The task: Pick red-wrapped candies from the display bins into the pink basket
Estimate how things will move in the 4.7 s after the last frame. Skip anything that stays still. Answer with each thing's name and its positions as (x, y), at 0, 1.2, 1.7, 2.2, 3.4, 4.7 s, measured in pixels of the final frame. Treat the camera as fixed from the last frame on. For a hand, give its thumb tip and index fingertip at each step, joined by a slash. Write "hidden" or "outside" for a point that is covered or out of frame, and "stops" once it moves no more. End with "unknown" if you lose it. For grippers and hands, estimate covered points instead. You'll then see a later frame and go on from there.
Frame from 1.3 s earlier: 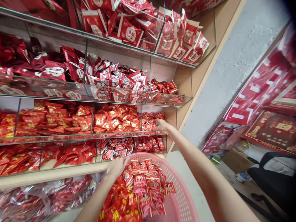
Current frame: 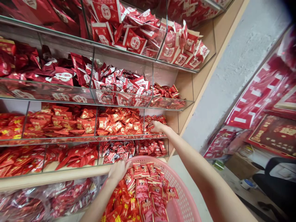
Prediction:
pink plastic basket: (150, 199) (150, 199) (151, 200) (150, 201) (148, 214) (148, 213)
small red-wrapped candy: hidden hidden hidden hidden (172, 153) (163, 176)
right hand: (152, 131)/(150, 126) (145, 137)/(144, 128) (148, 134)/(147, 129) unknown

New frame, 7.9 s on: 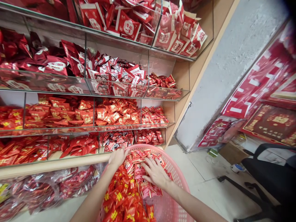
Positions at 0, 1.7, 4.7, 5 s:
pink plastic basket: (145, 189) (145, 189) (148, 183) (147, 185)
right hand: (143, 177)/(143, 165) (167, 187)/(164, 186) (153, 122)/(160, 116) unknown

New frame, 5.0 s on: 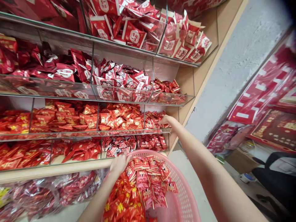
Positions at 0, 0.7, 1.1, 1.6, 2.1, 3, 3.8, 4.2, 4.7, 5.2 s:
pink plastic basket: (150, 194) (151, 196) (150, 197) (150, 198) (149, 199) (150, 198) (149, 198) (150, 198) (149, 199) (142, 198)
left hand: (131, 155)/(126, 155) (131, 156)/(126, 155) (131, 156)/(126, 154) (131, 156)/(126, 154) (131, 156)/(126, 155) (131, 156)/(126, 155) (131, 156)/(126, 154) (131, 156)/(127, 155) (131, 156)/(126, 155) (121, 159)/(118, 157)

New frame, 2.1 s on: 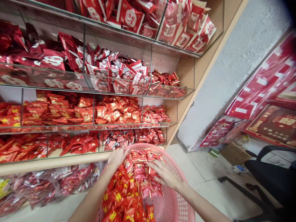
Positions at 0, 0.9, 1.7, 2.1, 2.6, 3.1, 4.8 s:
pink plastic basket: (146, 189) (146, 188) (146, 189) (146, 188) (145, 189) (139, 189) (120, 190)
left hand: (128, 149)/(124, 148) (128, 149)/(124, 148) (128, 149)/(124, 148) (129, 149)/(124, 148) (128, 149)/(124, 149) (119, 153)/(116, 151) unknown
right hand: (157, 177)/(147, 162) (155, 155)/(156, 145) (154, 153)/(154, 146) (144, 149)/(147, 147) (168, 164)/(170, 158) (174, 175)/(173, 163) (149, 160)/(148, 150)

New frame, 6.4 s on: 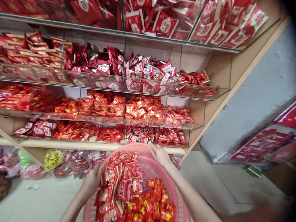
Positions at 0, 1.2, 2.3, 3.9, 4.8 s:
pink plastic basket: (136, 191) (136, 179) (139, 180) hidden (135, 183)
red and white cartoon candy: hidden hidden (150, 136) hidden (144, 162)
left hand: (104, 165)/(105, 168) (128, 141)/(123, 149) (127, 142)/(121, 149) unknown
right hand: (152, 151)/(151, 143) (151, 147)/(149, 142) (151, 136)/(149, 136) (139, 140)/(140, 144) (143, 139)/(145, 141)

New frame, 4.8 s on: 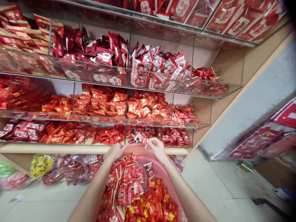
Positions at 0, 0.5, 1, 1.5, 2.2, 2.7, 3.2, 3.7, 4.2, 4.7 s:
pink plastic basket: (140, 191) (141, 192) (141, 189) (140, 189) (141, 190) (140, 188) (141, 189) (142, 187) (142, 185) (140, 187)
red and white cartoon candy: (148, 166) (146, 170) (146, 176) stops
red and white cartoon candy: (145, 142) (147, 162) (146, 168) (146, 167) (146, 167) (145, 170) stops
red and white cartoon candies: hidden hidden hidden (147, 139) (150, 138) (147, 156) (145, 159) (144, 161) (141, 162) (141, 162)
right hand: (148, 141)/(149, 143) (147, 158)/(147, 162) (148, 147)/(144, 147) (145, 140)/(146, 143) (149, 136)/(148, 140) (154, 150)/(153, 153) (150, 156)/(148, 158) (149, 155)/(147, 152) (145, 139)/(151, 135) (139, 141)/(150, 136)

